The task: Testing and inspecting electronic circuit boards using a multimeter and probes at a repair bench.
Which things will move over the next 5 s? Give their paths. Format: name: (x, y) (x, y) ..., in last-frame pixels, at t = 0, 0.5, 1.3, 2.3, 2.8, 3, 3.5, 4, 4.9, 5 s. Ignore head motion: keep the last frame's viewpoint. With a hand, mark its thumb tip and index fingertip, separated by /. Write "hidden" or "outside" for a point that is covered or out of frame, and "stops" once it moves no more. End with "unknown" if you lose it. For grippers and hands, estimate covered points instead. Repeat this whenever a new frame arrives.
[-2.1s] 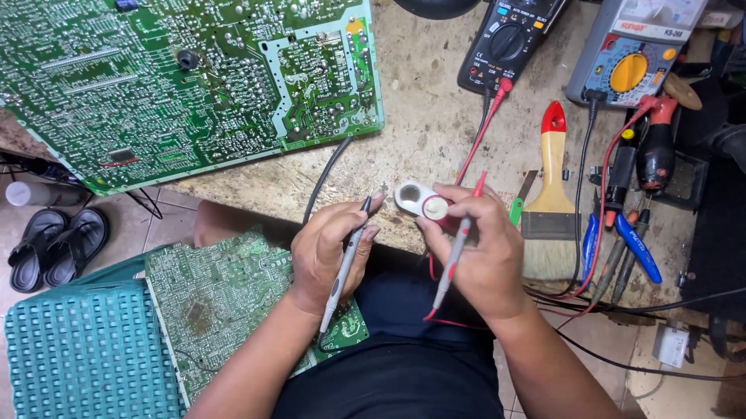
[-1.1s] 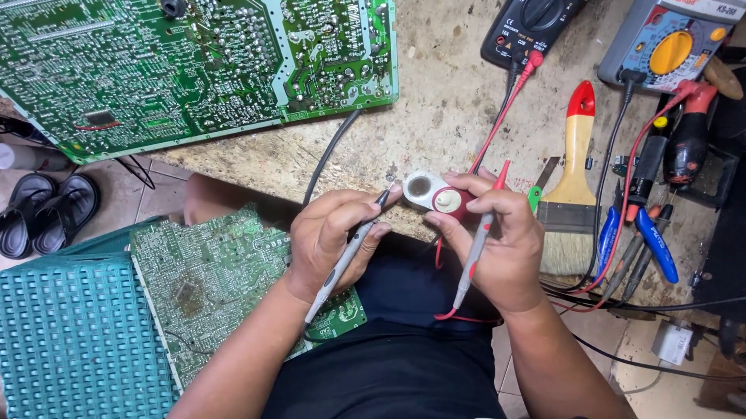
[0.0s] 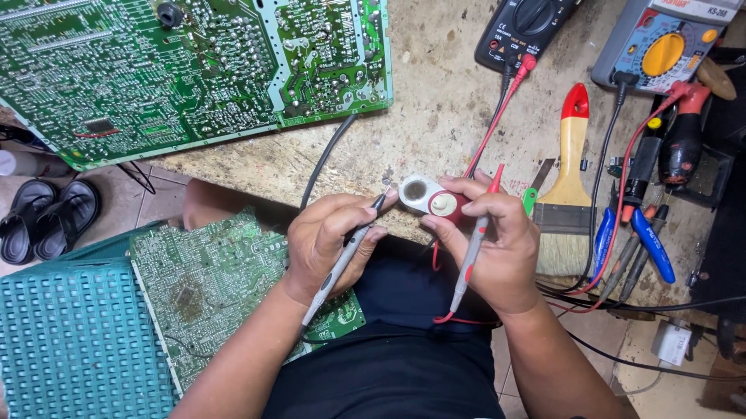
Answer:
grey multimeter probe with black tip: (343, 261) (344, 261) (342, 256) (334, 201) (337, 199) stops
grey multimeter probe with red tip: (474, 241) (474, 243) (499, 235) (507, 188) (499, 189) stops
white and red folding magnifier loupe: (437, 199) (436, 200) (474, 184) (508, 166) stops
left hand: (385, 228)/(373, 214) (385, 227)/(374, 214) (384, 221)/(370, 202) (379, 188)/(374, 180) stops
right hand: (421, 219)/(464, 213) (422, 220)/(465, 214) (457, 206)/(502, 198) (450, 178)/(444, 176) (443, 182)/(439, 179) stops

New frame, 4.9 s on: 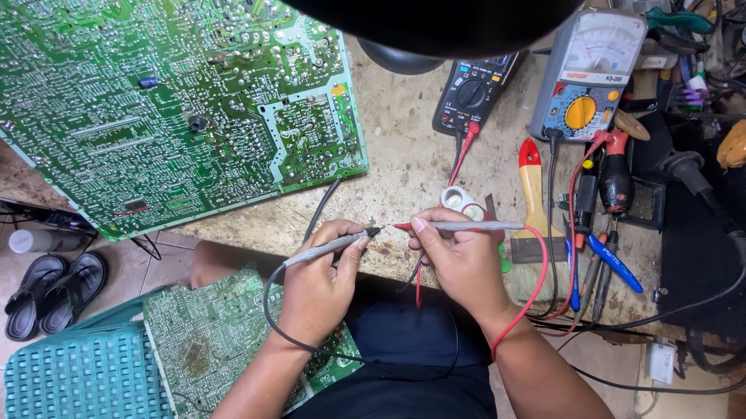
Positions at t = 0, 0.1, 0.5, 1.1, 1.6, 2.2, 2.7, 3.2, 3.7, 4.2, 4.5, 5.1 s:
grey multimeter probe with black tip: (331, 246) (331, 245) (333, 246) (331, 247) (325, 249) (323, 251) (324, 250) (318, 252) (317, 253) (317, 255) (319, 256) (319, 264)
grey multimeter probe with red tip: (460, 226) (461, 226) (460, 226) (461, 224) (448, 244) (409, 239) (406, 236) (411, 240) (413, 242) (459, 230) (469, 241) (422, 257)
white and red folding magnifier loupe: (467, 207) (467, 207) (467, 207) (467, 207) (467, 207) (467, 207) (467, 207) (467, 207) (467, 207) (458, 207) (461, 211) (402, 231)
left hand: (364, 234)/(362, 231) (364, 234)/(362, 231) (364, 235)/(362, 231) (364, 236)/(362, 232) (359, 237)/(357, 231) (357, 237)/(355, 228) (357, 238)/(354, 230) (353, 236)/(350, 228) (350, 234)/(346, 227) (350, 235)/(345, 229) (350, 234)/(345, 225) (341, 241)/(342, 230)
right hand: (418, 223)/(412, 222) (418, 223)/(411, 223) (417, 223)/(411, 223) (417, 223)/(411, 224) (420, 214)/(414, 203) (392, 221)/(390, 214) (395, 215)/(388, 210) (392, 218)/(392, 218) (391, 220)/(394, 221) (432, 209)/(448, 201) (440, 220)/(463, 213) (390, 242)/(403, 237)

